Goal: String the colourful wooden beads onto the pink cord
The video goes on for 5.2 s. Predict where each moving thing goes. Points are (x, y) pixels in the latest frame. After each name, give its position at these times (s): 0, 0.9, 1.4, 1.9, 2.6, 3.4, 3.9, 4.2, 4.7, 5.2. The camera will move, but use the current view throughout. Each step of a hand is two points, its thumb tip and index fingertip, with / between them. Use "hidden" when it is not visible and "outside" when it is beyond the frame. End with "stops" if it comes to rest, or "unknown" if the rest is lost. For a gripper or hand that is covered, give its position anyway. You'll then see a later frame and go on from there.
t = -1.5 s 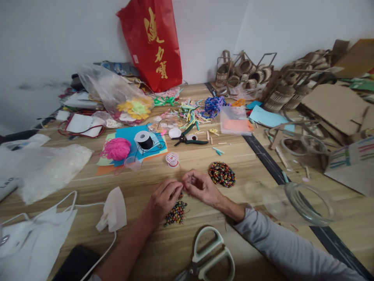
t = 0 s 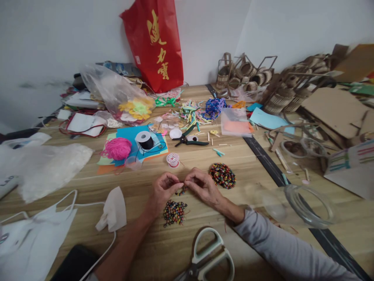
left hand: (183, 184)/(178, 182) (183, 183)/(184, 185) (181, 181)/(179, 185) (181, 182)/(181, 185) stops
right hand: (185, 182)/(186, 186) (185, 182)/(185, 185) (185, 181)/(186, 185) (187, 179)/(189, 185) (186, 191)/(181, 192) (186, 187)/(186, 193) (186, 186)/(186, 187) (187, 187)/(182, 189) (186, 187)/(180, 186) (187, 186)/(181, 186)

